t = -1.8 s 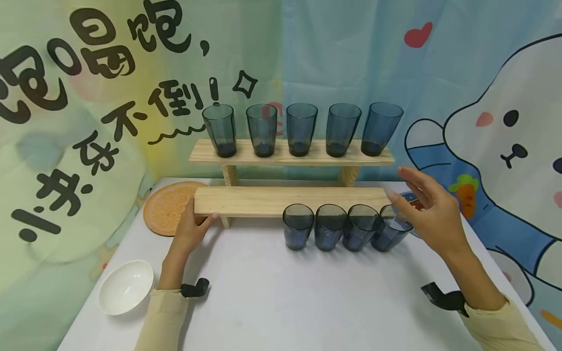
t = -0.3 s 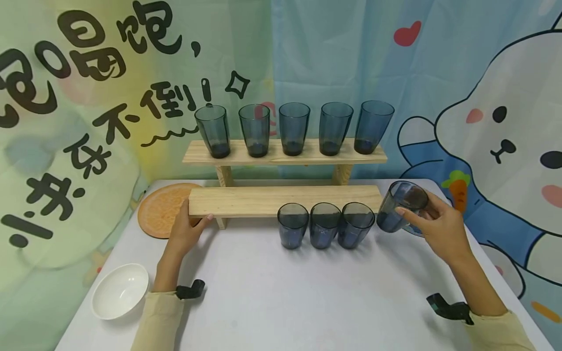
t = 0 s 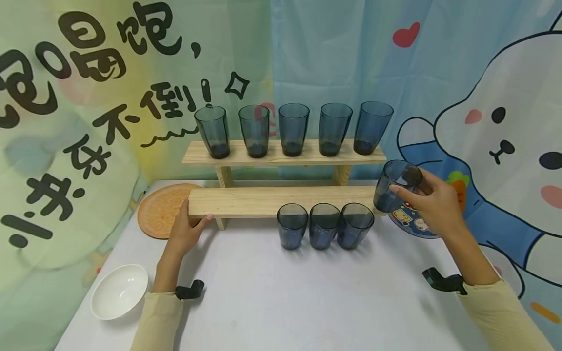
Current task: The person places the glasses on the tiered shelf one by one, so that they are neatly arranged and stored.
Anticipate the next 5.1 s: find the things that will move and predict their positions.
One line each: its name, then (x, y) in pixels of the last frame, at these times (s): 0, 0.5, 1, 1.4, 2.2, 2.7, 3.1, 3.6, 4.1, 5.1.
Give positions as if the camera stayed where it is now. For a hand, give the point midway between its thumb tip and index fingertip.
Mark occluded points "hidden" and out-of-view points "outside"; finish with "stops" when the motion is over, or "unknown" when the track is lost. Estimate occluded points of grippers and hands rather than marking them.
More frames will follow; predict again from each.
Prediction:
blue translucent glass: (395, 185) (376, 182) stops
blue translucent glass: (354, 225) (354, 225) (354, 225) (354, 225) (354, 225) (354, 225) (354, 225) (362, 221) (365, 187) (320, 180)
right hand: (405, 177) (385, 171) (383, 173) (384, 173) (377, 201) (360, 214) (361, 215) (372, 209) (374, 175) (325, 167)

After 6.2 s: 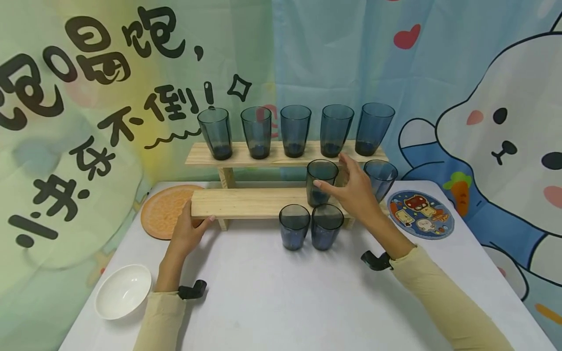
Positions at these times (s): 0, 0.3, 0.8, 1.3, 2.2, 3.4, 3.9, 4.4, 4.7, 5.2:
blue translucent glass: (326, 226) (326, 226) (326, 226) (325, 226) (326, 223) (268, 182) (265, 187) stops
right hand: (333, 167) (342, 180) (331, 212) (331, 214) (330, 210) (274, 167) (269, 172) (269, 174) (275, 171) (294, 200)

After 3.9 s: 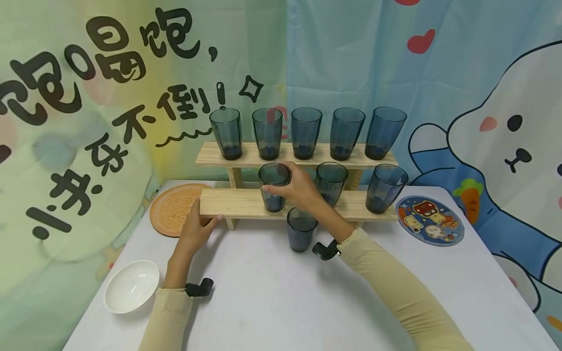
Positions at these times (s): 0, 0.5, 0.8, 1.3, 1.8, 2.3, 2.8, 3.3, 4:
blue translucent glass: (301, 229) (301, 229) (301, 229) (301, 229) (302, 228) (301, 230) (279, 232) (241, 212) (226, 186)
right hand: (279, 173) (278, 174) (284, 172) (303, 202) (306, 216) (306, 219) (282, 221) (245, 201) (231, 172)

